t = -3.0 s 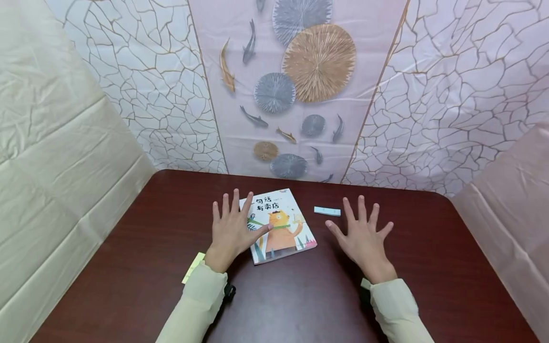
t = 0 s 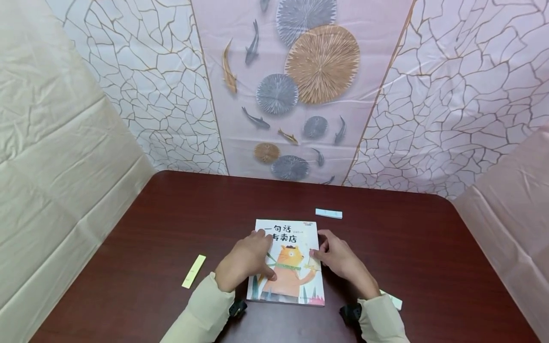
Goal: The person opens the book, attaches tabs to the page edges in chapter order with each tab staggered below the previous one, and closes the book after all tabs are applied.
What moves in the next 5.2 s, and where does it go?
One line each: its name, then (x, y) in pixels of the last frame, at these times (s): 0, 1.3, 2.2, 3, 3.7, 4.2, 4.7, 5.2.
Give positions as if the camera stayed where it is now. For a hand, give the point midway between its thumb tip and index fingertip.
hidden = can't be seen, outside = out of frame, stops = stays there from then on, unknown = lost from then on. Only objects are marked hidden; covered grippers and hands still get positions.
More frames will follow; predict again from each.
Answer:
children's picture book: (287, 261) (297, 270) (298, 270) (296, 267) (277, 263) stops
left hand: (279, 261) (288, 267) (289, 267) (301, 244) (261, 237) (234, 250) (230, 251) (277, 254)
right hand: (320, 241) (321, 239) (327, 244) (302, 254) (307, 279) (318, 277) stops

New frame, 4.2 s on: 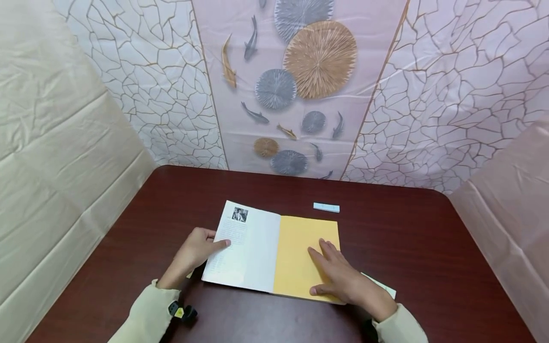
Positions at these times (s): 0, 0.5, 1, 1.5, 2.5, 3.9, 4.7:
blue sticky tab pad: (327, 207) (327, 207) (327, 207) (327, 207) (326, 208) (352, 220) (356, 224)
left hand: (234, 242) (229, 243) (275, 247) (295, 247) stops
right hand: (315, 269) (315, 269) (314, 269) (315, 268) (336, 216) (361, 220) (327, 251)

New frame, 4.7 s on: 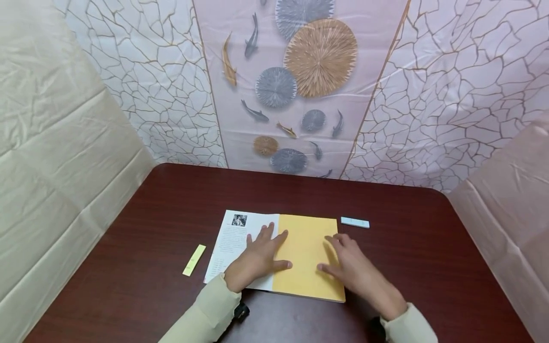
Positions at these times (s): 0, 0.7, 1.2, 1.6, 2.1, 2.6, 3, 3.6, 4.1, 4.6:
children's picture book: (276, 252) (276, 252) (276, 252) (276, 252) (276, 252) (276, 252) (276, 252) (277, 247) (277, 228) (278, 224)
yellow sticky tab pad: (194, 260) (194, 260) (194, 258) (195, 257) (198, 248) (193, 252) (186, 276) (192, 288) (193, 286) (225, 280)
right hand: (327, 250) (285, 274) (282, 275) (282, 276) (282, 276) (282, 275) (281, 275) (283, 269) (284, 247) (285, 243)

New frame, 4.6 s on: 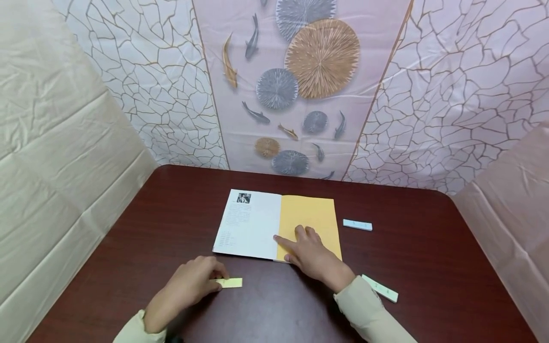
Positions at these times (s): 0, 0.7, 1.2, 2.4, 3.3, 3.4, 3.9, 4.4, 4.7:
yellow sticky tab pad: (226, 283) (261, 280) (268, 280) (268, 280) (277, 281) (284, 282) (318, 286) (341, 291) (347, 293)
left hand: (229, 284) (264, 279) (278, 246) (277, 233) unknown
right hand: (286, 246) (288, 246) (287, 246) (286, 259) (292, 279) (300, 280) (334, 288) (357, 293) (363, 295)

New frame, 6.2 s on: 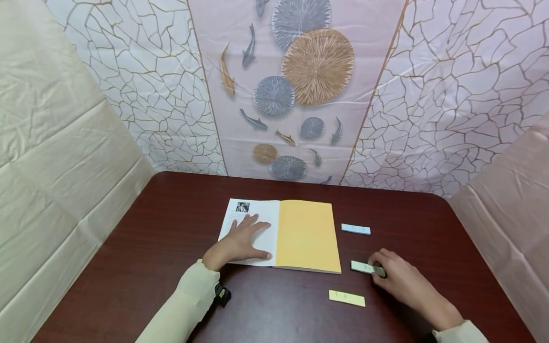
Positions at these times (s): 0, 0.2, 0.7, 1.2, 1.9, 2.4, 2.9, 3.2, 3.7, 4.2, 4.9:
yellow sticky tab pad: (347, 298) (347, 298) (347, 298) (347, 298) (346, 297) (350, 296) (361, 281) stops
green sticky tab pad: (368, 269) (364, 263) (360, 257) stops
right hand: (374, 270) (370, 264) (366, 257) (368, 256) (355, 296) (357, 297) (370, 282) (370, 279) (369, 277) (347, 242) (319, 211)

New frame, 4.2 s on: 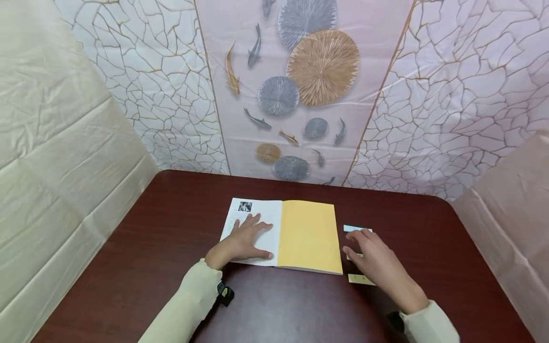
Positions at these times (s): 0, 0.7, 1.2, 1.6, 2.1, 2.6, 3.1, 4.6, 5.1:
left hand: (278, 239) (277, 239) (277, 240) (276, 241) (282, 244) (289, 220) (258, 196) (281, 232) (281, 232)
right hand: (349, 243) (322, 212) (320, 214) (319, 216) (325, 202) (309, 209) (284, 233) (284, 237) (318, 212)

